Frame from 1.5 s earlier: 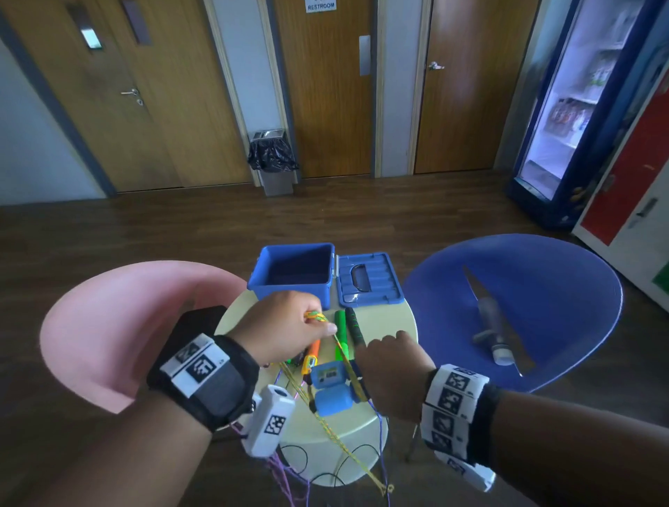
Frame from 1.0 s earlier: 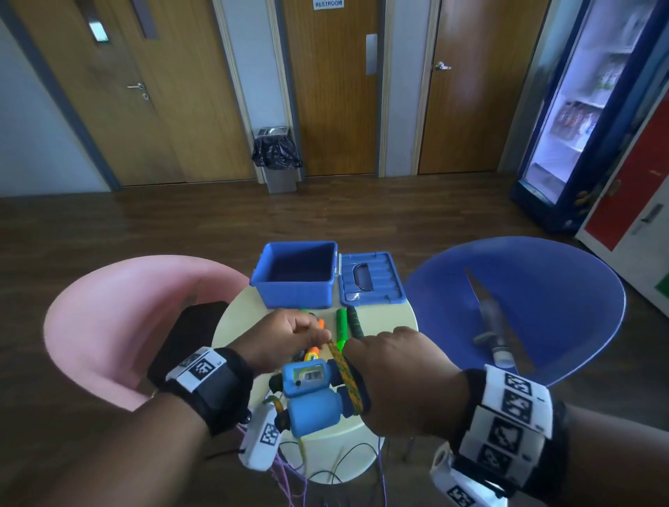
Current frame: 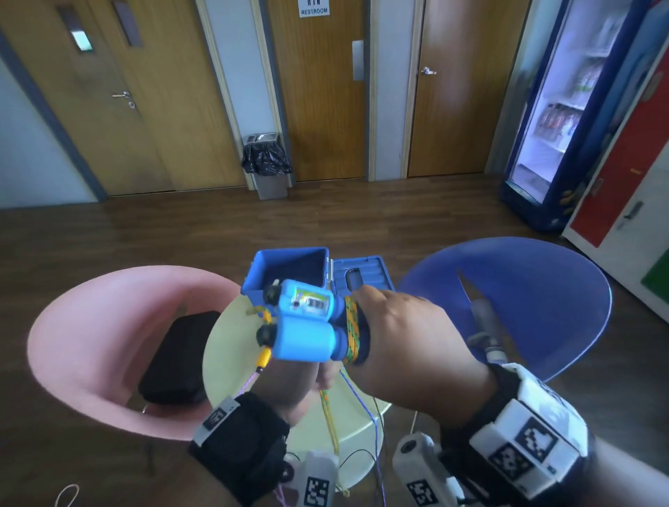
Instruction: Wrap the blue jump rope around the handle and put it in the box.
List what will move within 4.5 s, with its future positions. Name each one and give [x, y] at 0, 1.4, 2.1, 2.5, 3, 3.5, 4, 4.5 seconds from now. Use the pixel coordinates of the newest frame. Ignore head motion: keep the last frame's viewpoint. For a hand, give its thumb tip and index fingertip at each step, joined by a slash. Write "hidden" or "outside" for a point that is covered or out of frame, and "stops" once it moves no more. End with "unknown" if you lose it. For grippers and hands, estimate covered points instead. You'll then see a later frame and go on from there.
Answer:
blue-handled jump rope with yellow cord: [350, 329] [340, 301] [347, 290] [356, 284] [333, 331] [346, 368] [354, 363] [345, 329]
left hand: [329, 343]/[320, 354] [342, 314]/[348, 324] [336, 334]/[342, 344] [342, 334]/[358, 352] [336, 357]/[313, 357] [345, 341]/[336, 349] [352, 331]/[334, 345] [336, 298]/[341, 303]
right hand: [348, 351]/[367, 331] [339, 327]/[354, 307] [344, 319]/[372, 297] [370, 309]/[380, 290] [362, 345]/[358, 327] [382, 357]/[365, 341] [375, 352]/[362, 331] [366, 334]/[364, 309]

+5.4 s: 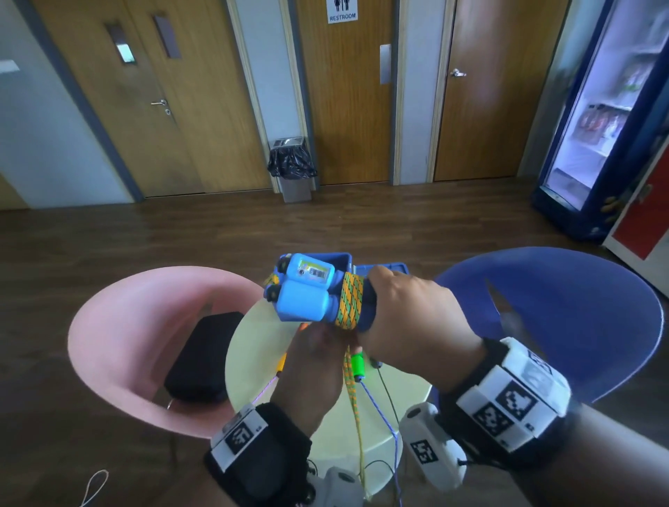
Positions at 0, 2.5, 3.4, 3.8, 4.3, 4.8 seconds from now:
blue-handled jump rope with yellow cord: [349, 301] [336, 308] [326, 296] [337, 285] [335, 297] [346, 299]
left hand: [349, 333]/[361, 355] [345, 340]/[349, 359] [339, 307]/[324, 350] [345, 314]/[353, 344] [335, 341]/[340, 369] [336, 356]/[337, 385]
right hand: [356, 317]/[374, 297] [354, 328]/[369, 302] [347, 310]/[356, 299] [363, 287]/[369, 306] [359, 305]/[374, 310] [364, 313]/[384, 306]

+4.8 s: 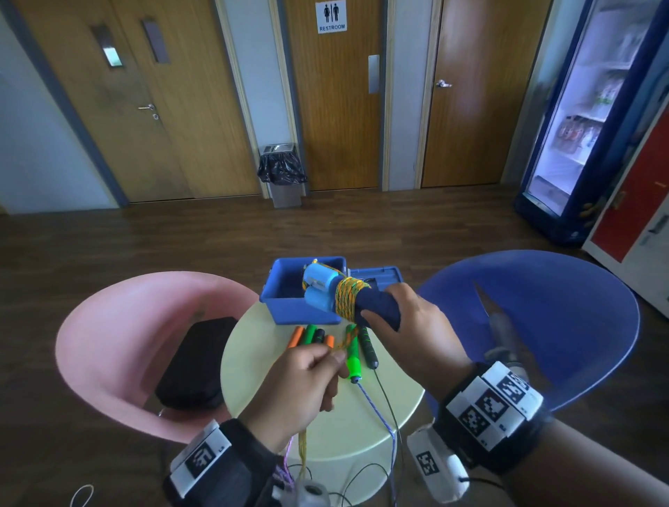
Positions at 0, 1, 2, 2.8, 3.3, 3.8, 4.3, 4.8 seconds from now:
blue-handled jump rope with yellow cord: [349, 298] [371, 365] [369, 412] [344, 386] [293, 307] [271, 290] [221, 377] [190, 389]
left hand: [340, 353]/[342, 381] [348, 361]/[320, 368] [357, 361]/[350, 384] [356, 334]/[371, 343] [317, 333]/[312, 349] [261, 338]/[263, 366] [208, 362]/[209, 356] [196, 347]/[186, 358]
right hand: [367, 311]/[386, 305] [382, 341]/[393, 330] [387, 375]/[379, 372] [378, 354]/[367, 340] [330, 292]/[336, 301] [298, 283]/[306, 290] [238, 353]/[257, 349] [196, 353]/[210, 352]

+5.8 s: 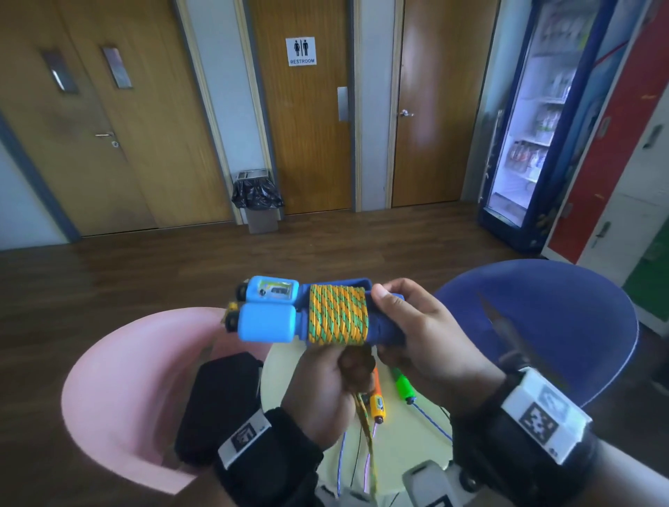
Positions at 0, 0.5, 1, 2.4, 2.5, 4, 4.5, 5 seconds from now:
blue-handled jump rope with yellow cord: [337, 314] [335, 297] [342, 352] [336, 325] [337, 324] [310, 345] [261, 362] [253, 367]
left hand: [358, 337]/[350, 348] [352, 340]/[361, 368] [344, 368]/[338, 372] [322, 322]/[304, 359] [314, 319]/[299, 357] [276, 332]/[265, 359] [250, 331]/[238, 371] [231, 341]/[223, 370]
right hand: [371, 287]/[377, 302] [366, 279]/[377, 290] [340, 337]/[357, 330] [322, 341]/[327, 299] [322, 340]/[329, 310] [313, 348]/[296, 357] [259, 373]/[266, 386] [260, 402]/[247, 393]

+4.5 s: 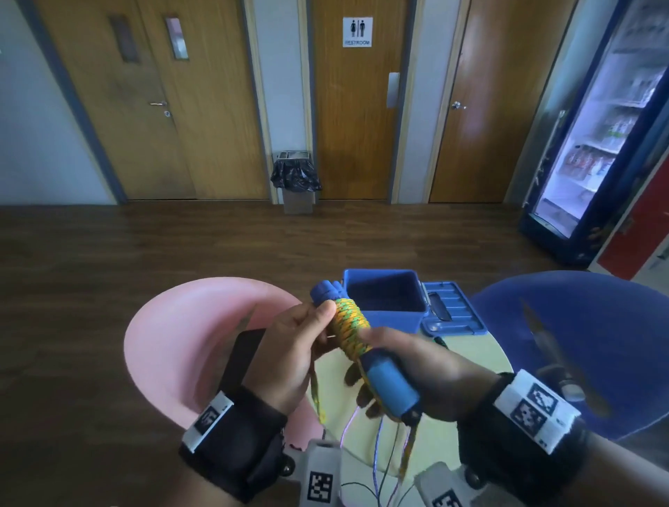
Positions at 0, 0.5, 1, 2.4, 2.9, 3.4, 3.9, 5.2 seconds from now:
blue-handled jump rope with yellow cord: [353, 333] [336, 337] [430, 315] [473, 286] [422, 293] [417, 293] [425, 295] [423, 273]
left hand: [343, 301]/[335, 338] [316, 310]/[307, 336] [409, 291]/[396, 314] [474, 243]/[451, 267] [420, 252]/[406, 273] [400, 256]/[397, 277] [400, 272]/[395, 283] [413, 247]/[402, 262]
right hand: [355, 343]/[349, 358] [343, 372]/[327, 361] [426, 301]/[406, 322] [468, 255]/[472, 279] [422, 259]/[429, 280] [419, 261]/[423, 284] [430, 262]/[436, 286] [428, 244]/[406, 271]

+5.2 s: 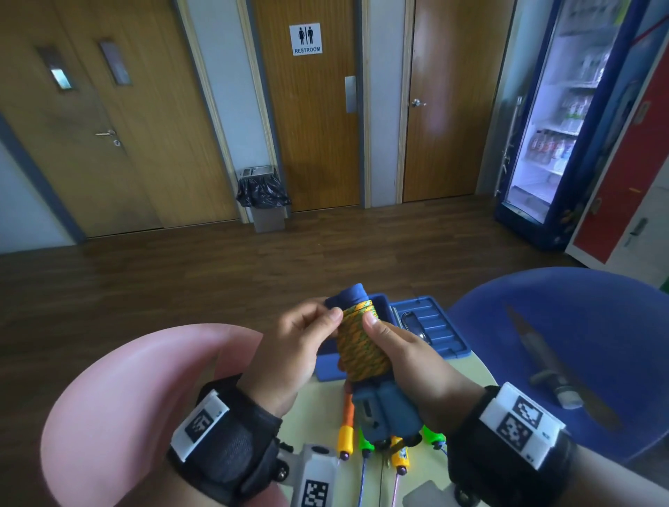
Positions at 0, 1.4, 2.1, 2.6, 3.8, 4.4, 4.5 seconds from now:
blue-handled jump rope with yellow cord: [363, 350] [377, 351] [374, 356] [371, 353] [365, 359] [342, 363] [344, 366]
left hand: [348, 313]/[335, 338] [338, 338]/[335, 344] [312, 334]/[299, 356] [307, 334]/[303, 366] [324, 319]/[342, 318] [331, 314]/[319, 333] [339, 315]/[323, 335]
right hand: [363, 314]/[344, 346] [361, 312]/[377, 329] [358, 307]/[365, 336] [361, 299]/[351, 326] [360, 301]/[330, 344] [330, 318]/[324, 340] [338, 314]/[322, 337]

